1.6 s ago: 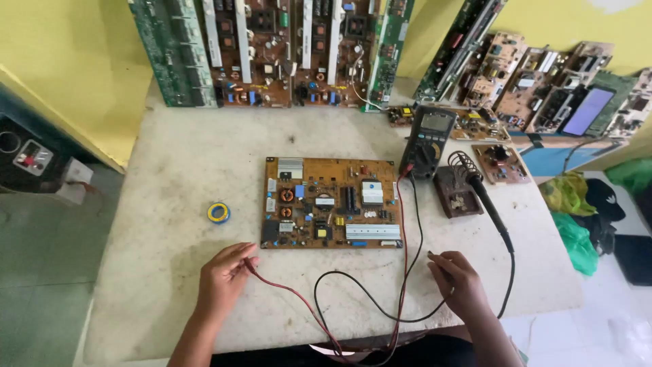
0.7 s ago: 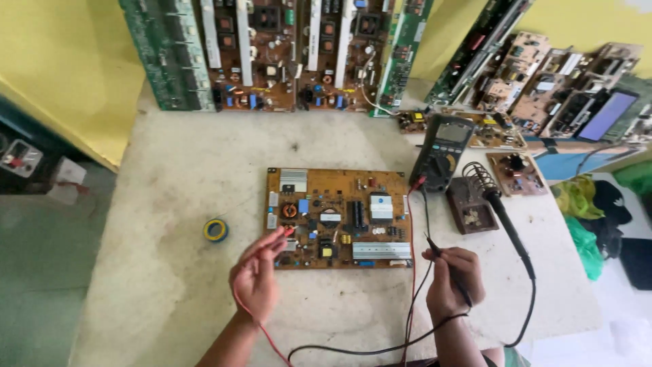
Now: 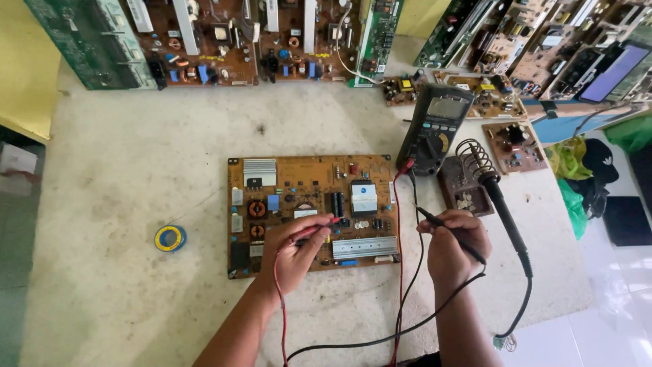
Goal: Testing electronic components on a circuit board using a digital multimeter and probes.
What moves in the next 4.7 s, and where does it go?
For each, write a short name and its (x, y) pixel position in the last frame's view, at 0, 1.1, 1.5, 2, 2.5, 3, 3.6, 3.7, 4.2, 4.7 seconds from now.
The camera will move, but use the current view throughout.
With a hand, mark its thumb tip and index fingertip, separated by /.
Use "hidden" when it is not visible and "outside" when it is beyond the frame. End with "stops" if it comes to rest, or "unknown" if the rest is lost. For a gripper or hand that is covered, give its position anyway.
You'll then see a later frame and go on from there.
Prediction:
red multimeter probe: (314, 228) (333, 238) stops
black multimeter probe: (450, 233) (401, 248) stops
left hand: (331, 229)/(331, 218) (345, 237)/(350, 234) (347, 236)/(351, 233) (347, 236)/(352, 231) (346, 235)/(353, 230) (347, 242)/(349, 227) stops
right hand: (435, 227)/(445, 227) (388, 246)/(395, 248) stops

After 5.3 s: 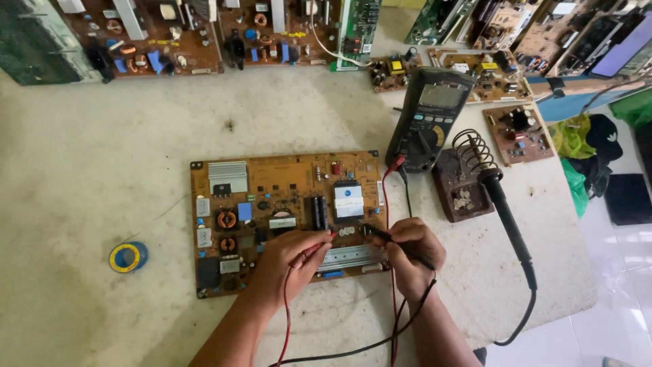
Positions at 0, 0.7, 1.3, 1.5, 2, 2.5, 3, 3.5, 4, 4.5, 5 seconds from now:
black multimeter probe: (398, 246) (385, 243) stops
right hand: (387, 242)/(395, 245) (371, 240)/(382, 244) (366, 242)/(383, 249) (369, 240)/(386, 251) (368, 242)/(386, 251) (366, 242)/(385, 250) (367, 243)/(385, 250) (369, 239)/(379, 245) stops

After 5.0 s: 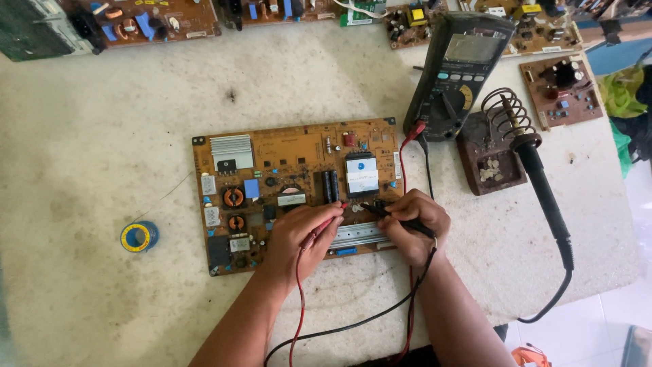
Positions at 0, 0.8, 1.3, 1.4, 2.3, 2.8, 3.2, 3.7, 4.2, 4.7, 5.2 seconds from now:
red multimeter probe: (326, 223) (326, 224) (326, 224) (326, 223) (326, 224) (326, 224) (326, 225) (326, 224) (327, 225) (327, 225) (306, 210)
black multimeter probe: (400, 220) (400, 219) (400, 219) (400, 218) (429, 216) stops
left hand: (341, 219)/(345, 214) (342, 221)/(349, 213) (343, 220)/(348, 213) (343, 220)/(348, 213) (341, 220)/(348, 214) (342, 221)/(348, 213) (341, 221)/(347, 214) (342, 221)/(348, 212) (342, 223)/(348, 214) (343, 226)/(345, 210) (316, 210)/(320, 202)
right hand: (386, 216)/(397, 222) (384, 217)/(396, 223) (384, 216)/(397, 223) (384, 216)/(397, 223) (415, 211)/(426, 221) (420, 212)/(429, 219) (419, 212)/(428, 219) (422, 212)/(431, 219) (419, 214)/(430, 220) (420, 219)/(433, 224) (421, 212)/(430, 219)

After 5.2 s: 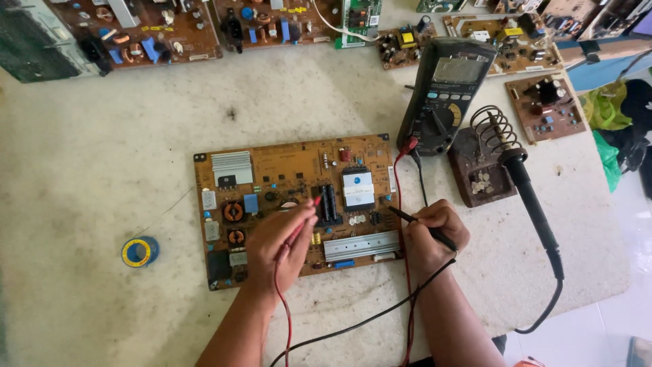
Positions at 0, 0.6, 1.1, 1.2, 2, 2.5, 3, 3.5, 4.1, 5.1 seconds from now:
red multimeter probe: (303, 222) (277, 216) stops
black multimeter probe: (424, 227) (423, 226) (423, 226) (423, 226) (379, 208) (373, 197) (368, 197) stops
left hand: (312, 222)/(317, 214) (292, 208)/(291, 201) stops
right hand: (415, 223)/(424, 230) (414, 223)/(424, 229) (414, 221)/(423, 227) (414, 222)/(423, 227) (370, 210)/(379, 212) (366, 196)/(373, 202) (362, 196)/(367, 202) stops

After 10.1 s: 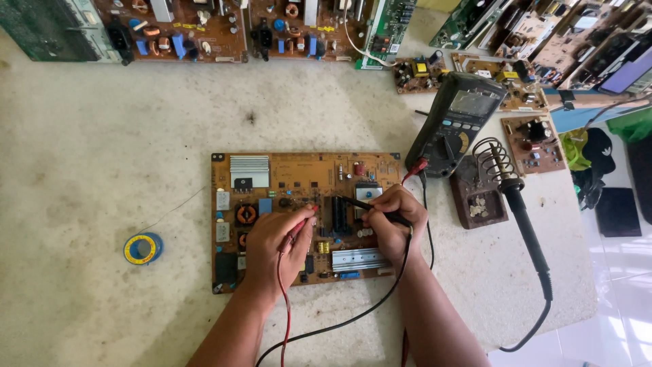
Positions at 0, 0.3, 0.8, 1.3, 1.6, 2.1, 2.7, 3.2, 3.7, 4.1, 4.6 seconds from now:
red multimeter probe: (300, 225) (299, 225) (300, 225) (299, 226) (299, 226) (299, 225) (301, 215) (309, 196) stops
black multimeter probe: (379, 211) (379, 211) (379, 211) (384, 211) (378, 191) (375, 192) stops
left hand: (314, 220)/(315, 213) (314, 220)/(315, 213) (314, 221)/(314, 212) (314, 220)/(315, 214) (315, 220)/(316, 214) (314, 220)/(315, 213) (314, 210)/(314, 201) (326, 187)/(325, 180) stops
right hand: (373, 212)/(377, 218) (373, 211)/(379, 217) (375, 211)/(380, 216) (377, 211)/(378, 210) (366, 191)/(376, 193) (366, 190)/(374, 195) stops

